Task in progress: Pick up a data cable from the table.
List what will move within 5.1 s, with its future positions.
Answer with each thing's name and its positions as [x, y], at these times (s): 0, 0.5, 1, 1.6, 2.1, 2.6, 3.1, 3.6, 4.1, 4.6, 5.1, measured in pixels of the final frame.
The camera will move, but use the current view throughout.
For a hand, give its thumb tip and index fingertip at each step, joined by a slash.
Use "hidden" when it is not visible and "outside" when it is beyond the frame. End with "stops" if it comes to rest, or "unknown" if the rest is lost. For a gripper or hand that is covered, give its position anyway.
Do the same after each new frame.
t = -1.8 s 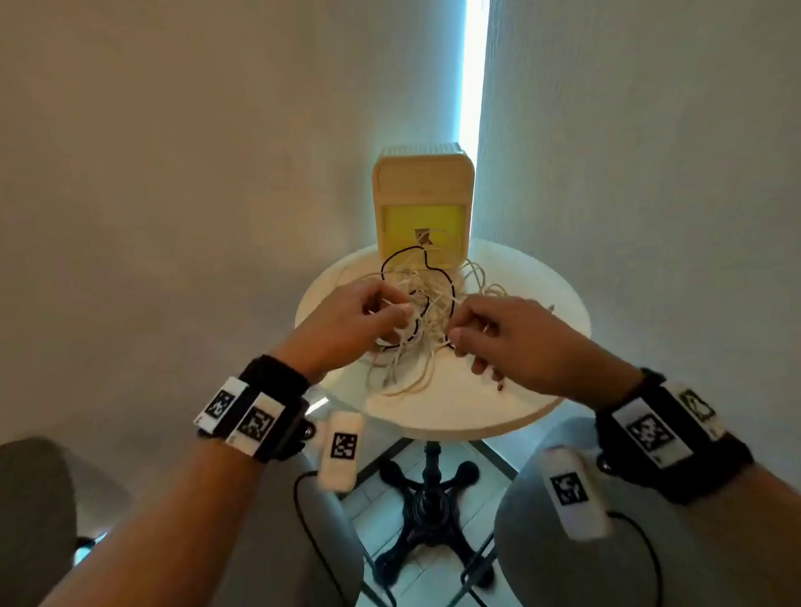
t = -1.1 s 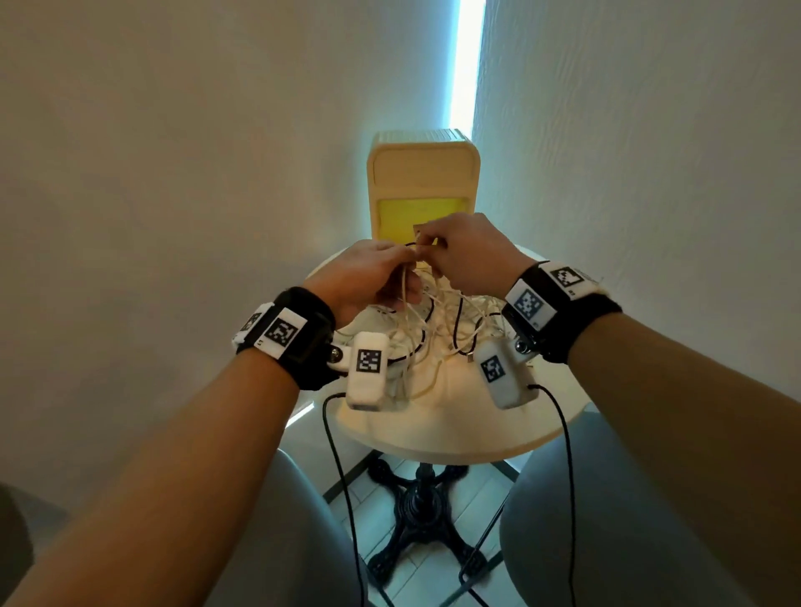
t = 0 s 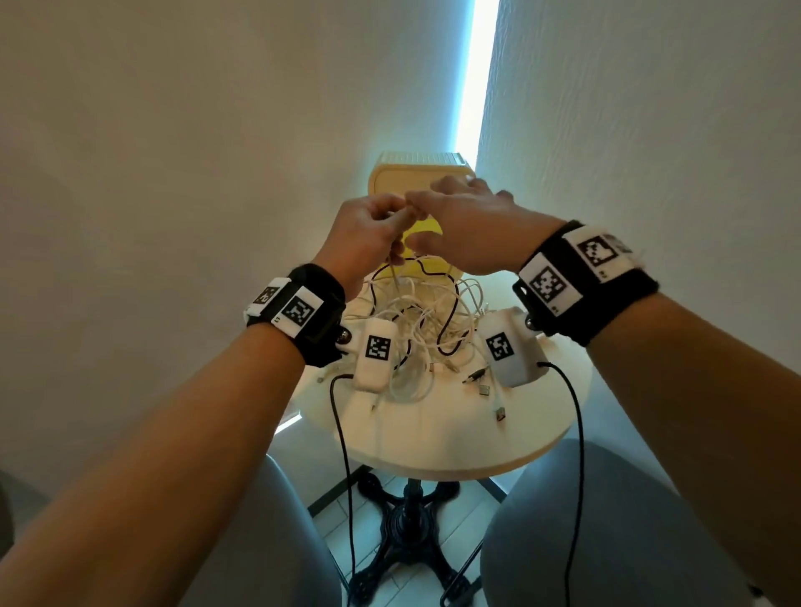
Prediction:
pale yellow data cable: [403, 232] [453, 119] [415, 211] [424, 222] [406, 263] [390, 286] [416, 234] [389, 175] [436, 169] [455, 166] [394, 298]
left hand: [415, 212]/[420, 222] [408, 254]/[412, 276] [400, 237]/[393, 242] [385, 223]/[387, 217] [351, 176]/[363, 192] [295, 161]/[315, 189] [445, 244]/[421, 267] [380, 171]/[358, 201] [426, 215]/[413, 218] [426, 200]/[424, 218] [382, 251]/[384, 291]
right hand: [410, 235]/[413, 207] [473, 108]/[473, 145] [462, 198]/[478, 126] [434, 228]/[431, 258] [413, 276]/[420, 312] [470, 281]/[490, 306] [441, 242]/[430, 232] [434, 249]/[429, 248] [433, 111]/[411, 111] [436, 146]/[420, 142] [397, 311]/[388, 323]

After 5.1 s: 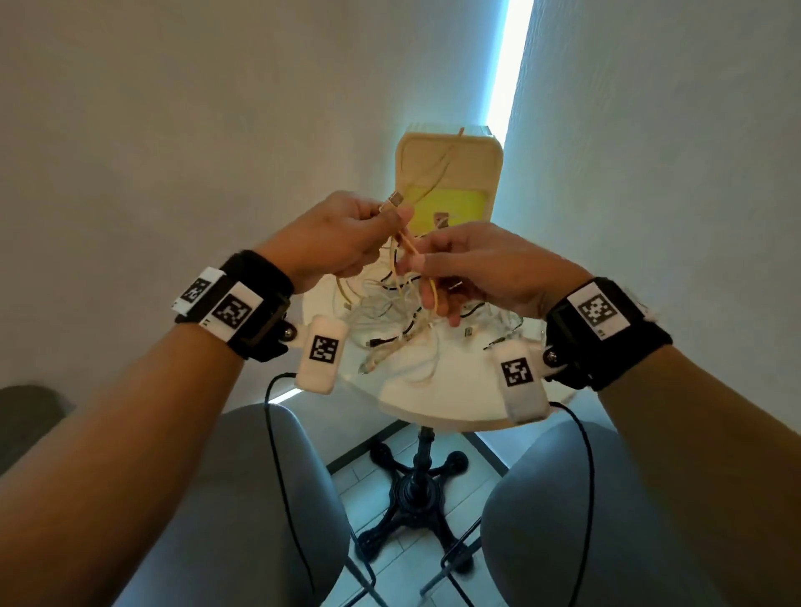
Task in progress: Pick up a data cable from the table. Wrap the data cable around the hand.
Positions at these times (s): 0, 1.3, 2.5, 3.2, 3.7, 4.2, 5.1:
pale yellow data cable: [413, 253] [359, 368] [364, 415] [357, 381] [361, 408] [359, 378] [361, 354]
flat white data cable: hidden hidden [418, 222] [424, 249] [425, 232] [423, 242] [426, 231]
left hand: [405, 207]/[404, 247] [341, 205]/[311, 227] [393, 222]/[413, 243] [416, 188]/[418, 209] [421, 211]/[430, 239] [423, 208]/[435, 217] [451, 135]/[470, 161]
right hand: [415, 263]/[407, 276] [342, 318]/[357, 339] [426, 203]/[434, 212] [446, 255]/[438, 262] [417, 184]/[410, 216] [404, 197]/[408, 226] [468, 256]/[454, 252]

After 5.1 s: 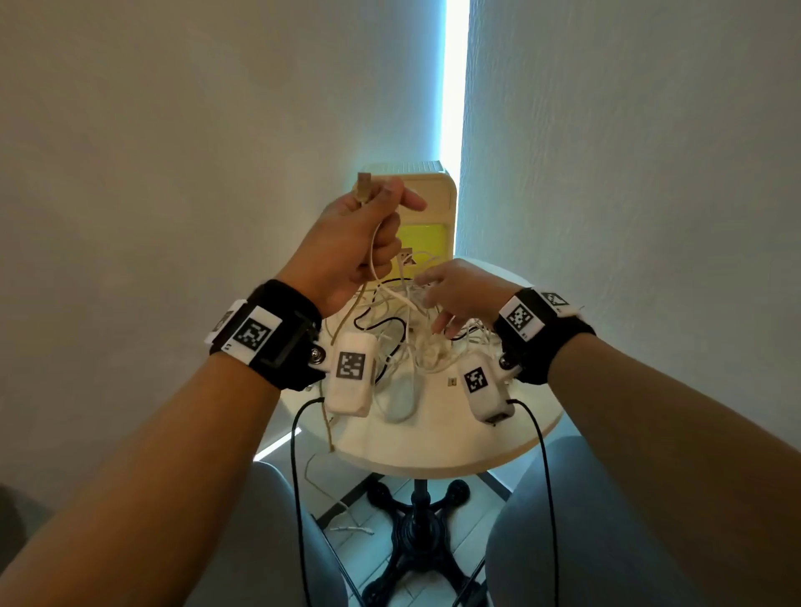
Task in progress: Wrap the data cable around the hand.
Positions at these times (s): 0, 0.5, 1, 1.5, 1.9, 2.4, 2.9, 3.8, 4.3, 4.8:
pale yellow data cable: [327, 419] [325, 445] [325, 425] [319, 444] [329, 472] [331, 474] [357, 505] [322, 522] [325, 468] [337, 468]
flat white data cable: [382, 282] [403, 246] [387, 312] [402, 405] [400, 351] [414, 502] [428, 521] [430, 507] [403, 505] [359, 426]
left hand: [394, 186]/[416, 210] [406, 257]/[428, 292] [362, 201]/[384, 222] [385, 240]/[396, 264] [387, 249]/[418, 289] [370, 237]/[372, 281] [349, 257]/[360, 296] [343, 291]/[343, 323] [394, 274]/[387, 294] [362, 220]/[336, 244]
right hand: [432, 295]/[418, 291] [395, 205]/[389, 237] [380, 303]/[384, 317] [397, 238]/[398, 259] [381, 230]/[382, 240] [388, 242]/[390, 253] [412, 379]/[448, 376] [429, 272]/[443, 287] [407, 287]/[417, 290] [425, 296]/[420, 307]

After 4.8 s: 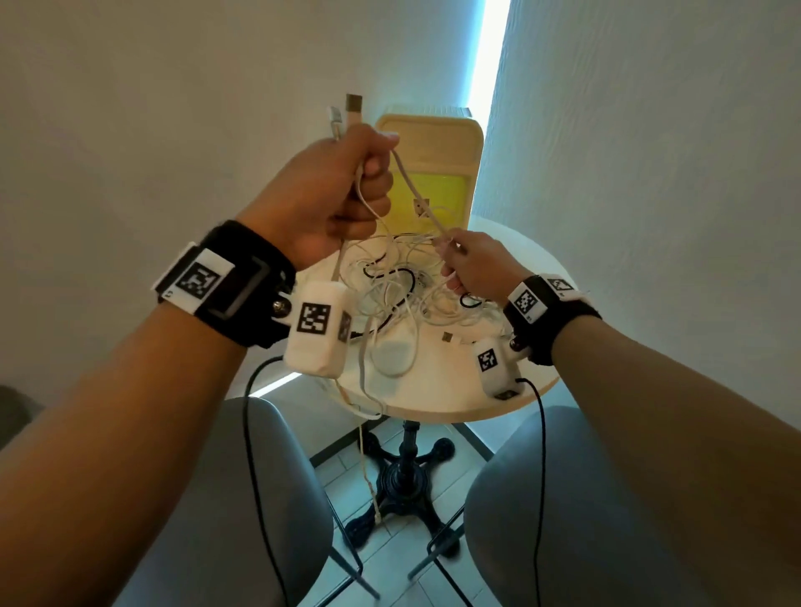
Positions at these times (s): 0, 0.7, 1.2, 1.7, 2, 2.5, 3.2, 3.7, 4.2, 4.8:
pale yellow data cable: [344, 394] [311, 424] [323, 383] [372, 398] [373, 398] [383, 413] [409, 347] [434, 432] [440, 417] [397, 378]
flat white data cable: [365, 363] [341, 377] [329, 395] [378, 404] [381, 409] [396, 433] [408, 452] [440, 451] [423, 436] [414, 402]
black data cable: [403, 257] [403, 257] [403, 257] [403, 257] [403, 257] [403, 257] [486, 282] [492, 279] [477, 274] [463, 238]
left hand: [392, 148]/[364, 168] [325, 206]/[314, 245] [309, 199]/[289, 238] [311, 202]/[280, 233] [321, 201]/[283, 235] [390, 222]/[355, 257] [456, 211]/[453, 241] [474, 220]/[479, 242] [448, 162]/[454, 216] [400, 123]/[361, 172]
right hand: [443, 246]/[436, 257] [364, 318]/[359, 333] [309, 330]/[311, 317] [317, 296]/[323, 332] [317, 319]/[330, 355] [498, 351]/[490, 338] [456, 229]/[461, 227] [468, 232]/[456, 225] [468, 265]/[456, 260] [467, 262]/[469, 266]

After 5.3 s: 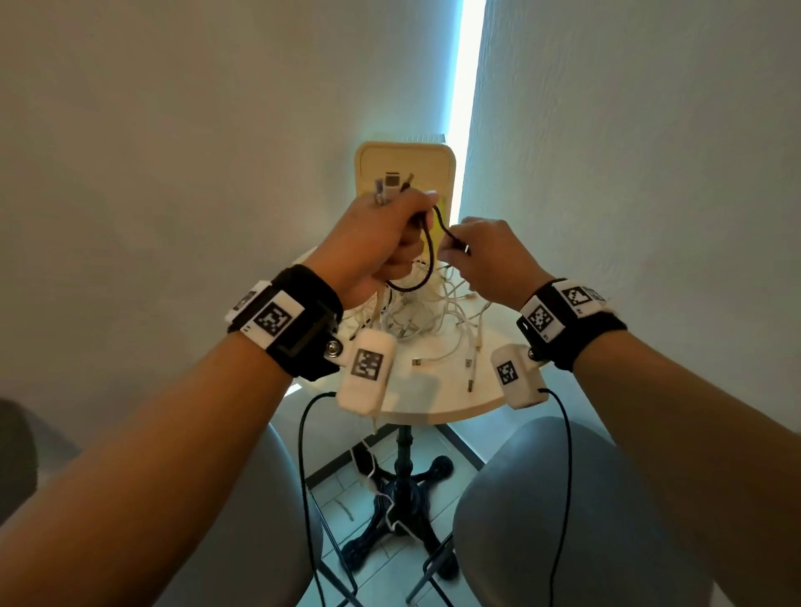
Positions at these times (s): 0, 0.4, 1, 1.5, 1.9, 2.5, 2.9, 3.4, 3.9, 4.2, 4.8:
pale yellow data cable: [373, 421] [324, 327] [319, 405] [342, 296] [311, 337] [306, 335] [310, 339] [316, 318] [298, 400] [292, 396] [282, 376]
flat white data cable: [365, 451] [332, 430] [323, 429] [345, 425] [343, 438] [316, 442] [338, 438] [323, 419] [312, 435] [307, 430] [293, 419]
black data cable: [429, 250] [397, 253] [403, 262] [405, 252] [391, 262] [380, 272] [377, 271] [383, 272] [376, 247] [375, 241] [374, 247]
left hand: [433, 201]/[425, 227] [371, 247]/[365, 263] [405, 210]/[396, 242] [398, 177]/[397, 205] [385, 233]/[381, 258] [366, 230]/[365, 253] [371, 239]/[370, 263] [372, 219]/[376, 244] [361, 248]/[362, 270] [360, 245]/[360, 268] [354, 185]/[353, 207]
right hand: [445, 250]/[448, 261] [448, 216]/[443, 220] [407, 240]/[401, 238] [433, 261]/[433, 267] [427, 258]/[428, 255] [437, 327]/[446, 301] [425, 301]/[419, 263] [392, 253]/[392, 258] [403, 173]/[386, 162] [395, 157]/[377, 144] [365, 179]/[368, 190]

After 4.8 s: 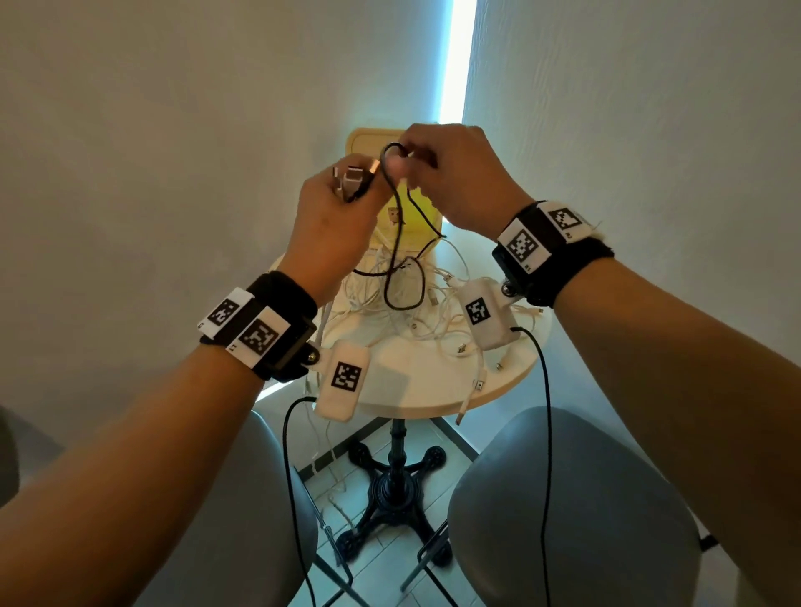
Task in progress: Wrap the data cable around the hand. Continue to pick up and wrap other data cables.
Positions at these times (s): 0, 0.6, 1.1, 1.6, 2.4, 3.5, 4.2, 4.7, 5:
pale yellow data cable: [313, 388] [298, 336] [287, 388] [284, 386] [314, 367] [375, 378] [371, 380] [374, 372] [370, 356]
flat white data cable: [328, 438] [326, 439] [297, 426] [303, 417] [312, 380] [378, 397] [383, 412] [382, 417] [377, 415]
black data cable: [400, 238] [456, 278] [376, 360] [333, 356] [331, 369] [397, 384] [390, 397] [394, 405] [394, 405]
white USB cable: hidden [473, 304] [473, 304] [473, 304] [473, 304] [473, 304] [473, 304] [500, 309] [519, 266]
left hand: [394, 165]/[392, 190] [352, 200]/[354, 250] [274, 157]/[248, 180] [253, 125]/[242, 188] [358, 247]/[357, 255] [349, 195]/[306, 227] [343, 207]/[295, 229] [374, 204]/[344, 244] [379, 214]/[346, 243]
right hand: [400, 159]/[401, 172] [456, 102]/[445, 115] [402, 220]/[400, 242] [336, 288]/[339, 267] [300, 208]/[276, 200] [348, 247]/[336, 290] [321, 298]/[331, 335] [498, 308]/[514, 316] [487, 227]/[488, 249]

